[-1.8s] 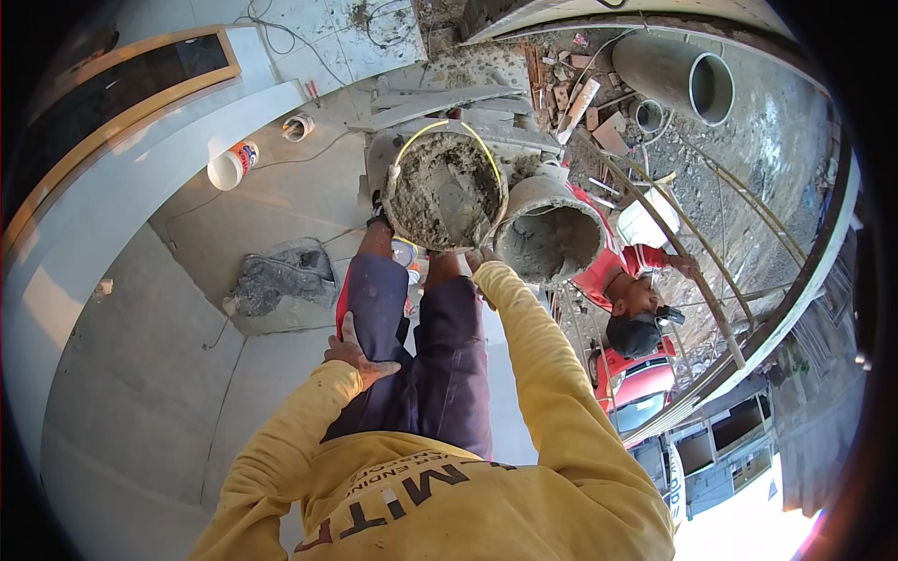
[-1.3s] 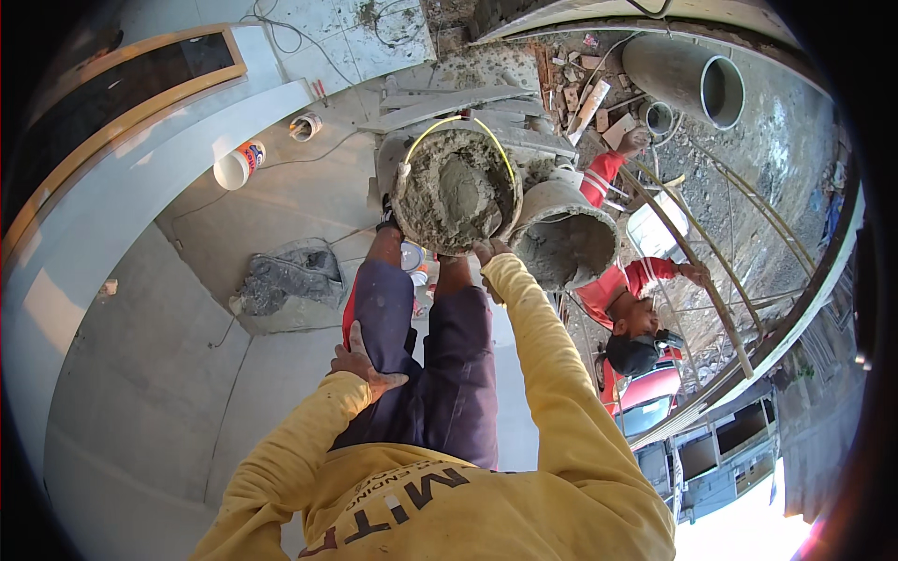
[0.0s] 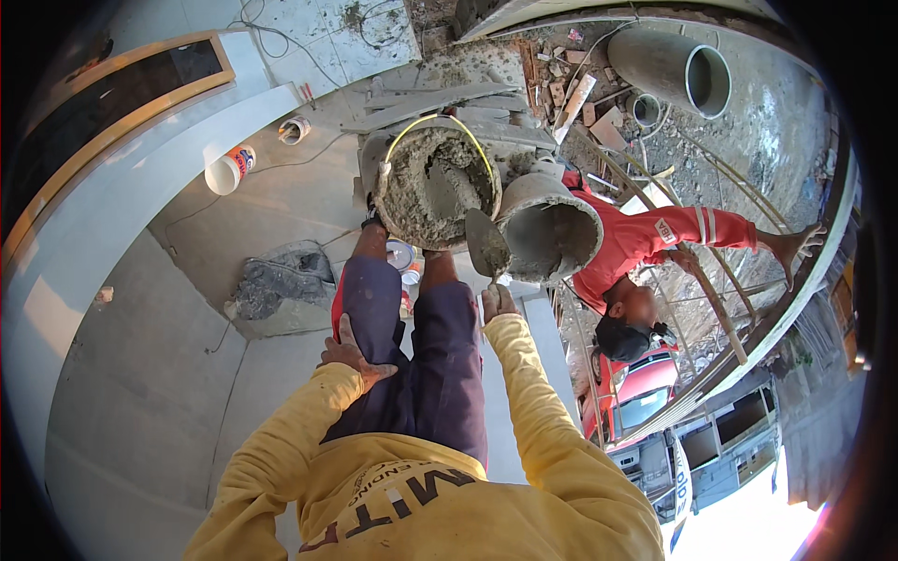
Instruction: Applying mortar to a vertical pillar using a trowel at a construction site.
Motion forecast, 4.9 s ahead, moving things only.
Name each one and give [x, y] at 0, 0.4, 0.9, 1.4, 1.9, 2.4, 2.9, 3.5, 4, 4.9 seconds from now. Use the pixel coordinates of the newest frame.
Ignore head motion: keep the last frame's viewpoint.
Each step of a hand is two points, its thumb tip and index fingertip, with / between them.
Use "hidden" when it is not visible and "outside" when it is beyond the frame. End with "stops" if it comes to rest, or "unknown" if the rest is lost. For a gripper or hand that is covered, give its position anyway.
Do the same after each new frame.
metal trowel: [488, 252] [468, 200] [452, 196] [527, 257] hidden hidden hidden hidden hidden hidden
left hand: [392, 377]/[340, 318] [392, 373]/[345, 311] [379, 373]/[331, 314] [382, 329]/[343, 285] [344, 268]/[327, 247] [336, 230]/[325, 210] [312, 235]/[324, 206] [310, 230]/[314, 212] [310, 243]/[309, 228] [311, 255]/[314, 239]
right hand: [482, 297]/[492, 283] [466, 249]/[462, 232] [455, 235]/[457, 235] [528, 324]/[550, 301] unknown

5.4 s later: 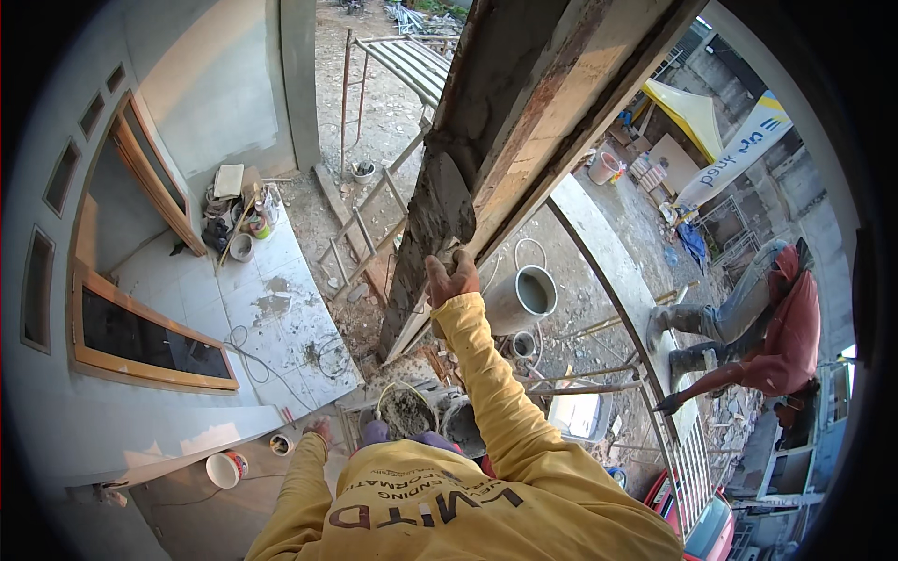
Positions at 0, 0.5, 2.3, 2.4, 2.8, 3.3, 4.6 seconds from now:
metal trowel: [452, 210] [452, 257] [462, 441] [446, 450] [416, 427] [434, 447] [440, 375]
left hand: [327, 419]/[323, 419] [334, 470]/[335, 473] [400, 494]/[365, 476] [406, 498]/[370, 480] [409, 493]/[374, 475] [406, 492]/[370, 475] [375, 456]/[357, 452]
right hand: [436, 260]/[447, 262] [431, 312]/[451, 302] [462, 478]/[466, 478] [445, 486]/[450, 487] [419, 453]/[421, 448] [434, 470]/[437, 465] [469, 398]/[471, 386]

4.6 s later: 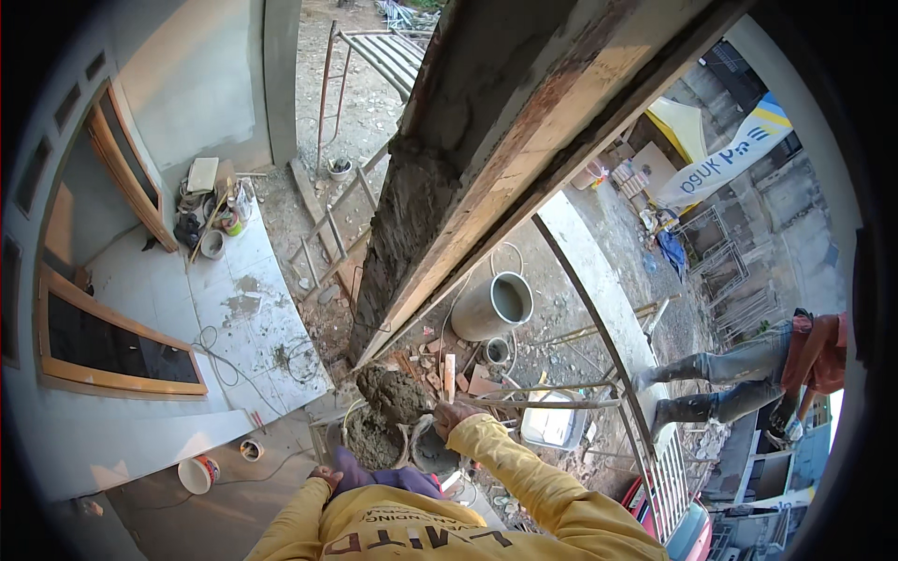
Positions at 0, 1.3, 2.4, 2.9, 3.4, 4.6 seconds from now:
metal trowel: [407, 400] [413, 177] [416, 240] [428, 153] [423, 177] [430, 187]
left hand: [342, 476]/[324, 470] [316, 445]/[309, 442] [299, 474]/[295, 466] [301, 475]/[298, 467] [298, 477]/[298, 468] [305, 470]/[300, 460]
right hand: [438, 426]/[440, 412] [373, 260]/[406, 248] [376, 297]/[394, 297] [350, 209]/[385, 215] [352, 235]/[388, 232] [368, 256]/[400, 246]

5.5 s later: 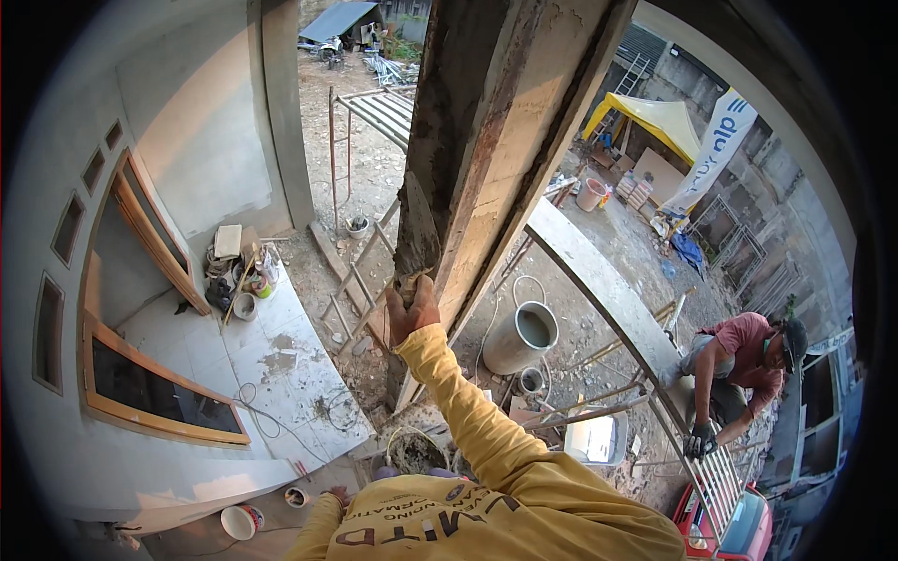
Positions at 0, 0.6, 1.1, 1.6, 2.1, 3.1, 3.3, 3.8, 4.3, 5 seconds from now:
metal trowel: [418, 236] [470, 340] [487, 488] [406, 495] [444, 492] [415, 479] [423, 491] [434, 474] [435, 486] [465, 448]
left hand: [347, 502]/[349, 495] [358, 510]/[354, 506] [418, 536]/[384, 520] [416, 544]/[377, 530] [430, 536]/[393, 520] [423, 540]/[384, 525] [421, 541]/[380, 525] [420, 541]/[380, 525] [418, 542]/[381, 526] [410, 517]/[383, 506]
right hand: [396, 293]/[417, 281] [446, 384]/[458, 377] [476, 516]/[483, 518] [417, 510]/[424, 510] [457, 508]/[464, 504] [411, 500]/[413, 496] [427, 510]/[426, 506] [444, 492]/[449, 486] [425, 505]/[422, 503] [483, 469]/[487, 461]

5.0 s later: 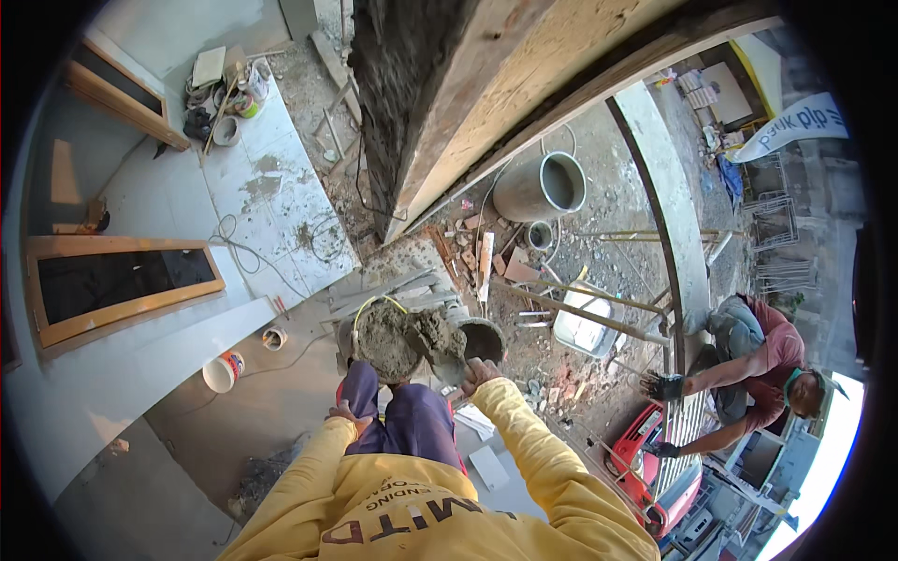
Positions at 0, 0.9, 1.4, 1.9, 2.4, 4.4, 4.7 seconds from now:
metal trowel: [446, 348] [250, 161] [324, 108] hidden outside [398, 391] [364, 363]
left hand: [369, 423]/[341, 401] [321, 383]/[312, 375] [318, 376]/[315, 355] [312, 374]/[315, 356] [301, 392]/[302, 374] [347, 450]/[318, 404] [359, 446]/[326, 401]
right hand: [463, 381]/[470, 371] [274, 268]/[278, 226] [327, 272]/[366, 221] unknown

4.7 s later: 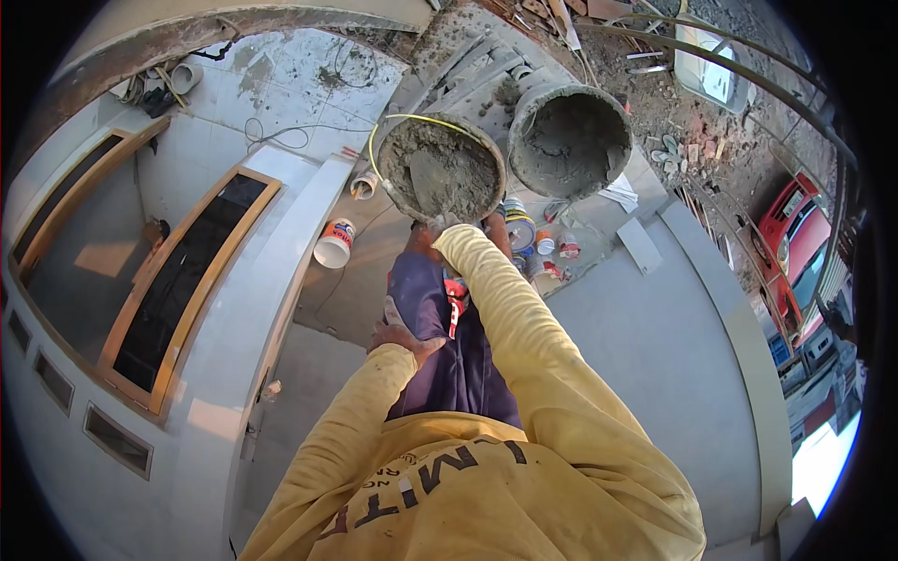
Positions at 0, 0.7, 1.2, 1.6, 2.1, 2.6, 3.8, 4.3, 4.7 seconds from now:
metal trowel: [432, 194] [468, 203] [439, 196] [425, 182] [482, 198] [437, 200] [479, 212] [434, 196] [425, 186]
right hand: [447, 240]/[452, 236] [475, 239]/[479, 234] [442, 232]/[441, 218] [437, 237]/[443, 212] [494, 240]/[501, 226] [444, 229]/[452, 218] [488, 254]/[496, 240] [445, 224]/[441, 221] [469, 211]/[454, 203]

